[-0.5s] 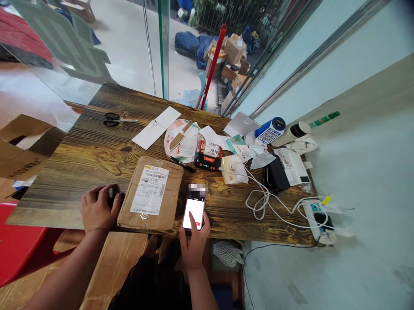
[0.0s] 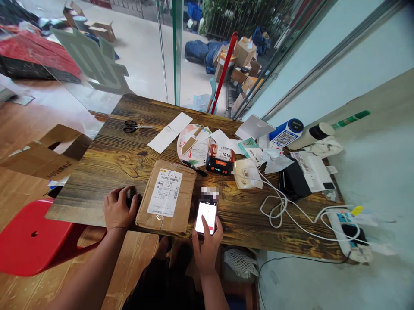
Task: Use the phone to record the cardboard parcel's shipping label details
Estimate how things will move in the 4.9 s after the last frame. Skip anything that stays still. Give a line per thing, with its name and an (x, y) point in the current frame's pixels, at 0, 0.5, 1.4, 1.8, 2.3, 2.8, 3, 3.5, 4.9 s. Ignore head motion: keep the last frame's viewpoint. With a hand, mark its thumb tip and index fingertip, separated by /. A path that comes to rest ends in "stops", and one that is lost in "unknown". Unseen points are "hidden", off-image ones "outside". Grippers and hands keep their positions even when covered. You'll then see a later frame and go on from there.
left hand: (135, 194)/(131, 186) (135, 194)/(130, 187) (135, 193)/(130, 187) (134, 194)/(130, 187) (134, 194)/(131, 187) (168, 208)/(170, 189) (168, 206)/(171, 187) stops

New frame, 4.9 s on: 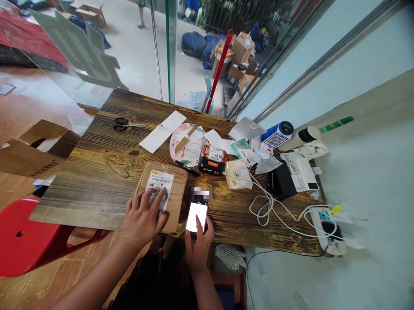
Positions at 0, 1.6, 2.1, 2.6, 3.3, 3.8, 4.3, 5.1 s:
large black smartphone with pinkish screen: (285, 179) (296, 175) (287, 176) (403, 221) hidden hidden hidden hidden
right hand: (189, 230)/(196, 215) (290, 184)/(297, 181) (279, 179)/(289, 175) (342, 237)/(321, 198) unknown

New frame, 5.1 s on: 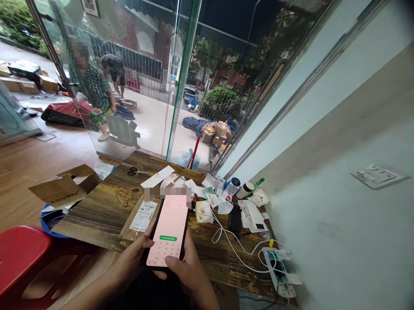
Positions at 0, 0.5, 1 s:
right hand: (167, 258)/(174, 220) (169, 248)/(172, 223) unknown

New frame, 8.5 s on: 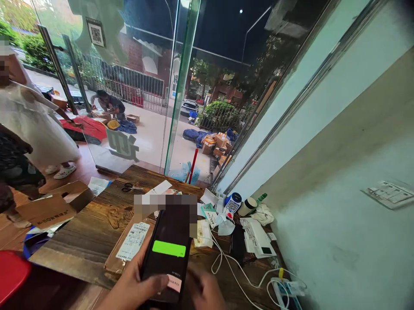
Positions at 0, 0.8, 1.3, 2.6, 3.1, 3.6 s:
large black smartphone with pinkish screen: (168, 253) (167, 257) (167, 259) (162, 258) (127, 276) (123, 283)
left hand: (171, 271)/(163, 229) (157, 259)/(154, 232) (158, 258)/(149, 233) (150, 262)/(153, 233) unknown
right hand: (192, 262)/(188, 252) (174, 279)/(182, 249) (174, 282)/(181, 250) (164, 277)/(172, 246) (130, 304)/(140, 265) (128, 303)/(144, 268)

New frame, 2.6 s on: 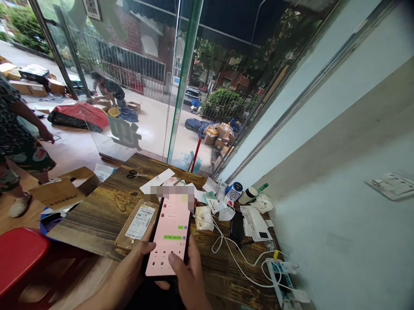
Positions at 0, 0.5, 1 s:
large black smartphone with pinkish screen: (169, 236) (138, 251) (134, 256)
right hand: (173, 252)/(178, 227) (142, 272)/(149, 242) (140, 272)/(152, 244)

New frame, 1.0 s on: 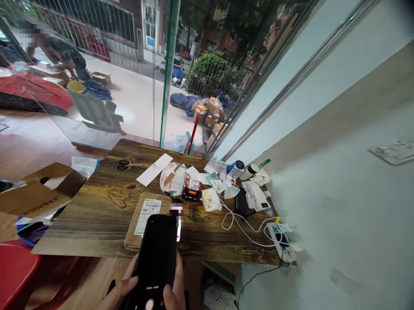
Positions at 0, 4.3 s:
large black smartphone with pinkish screen: (155, 265) (163, 244)
left hand: (137, 269)/(150, 247) (144, 243)/(155, 222)
right hand: (171, 287)/(172, 245) (162, 255)/(167, 233)

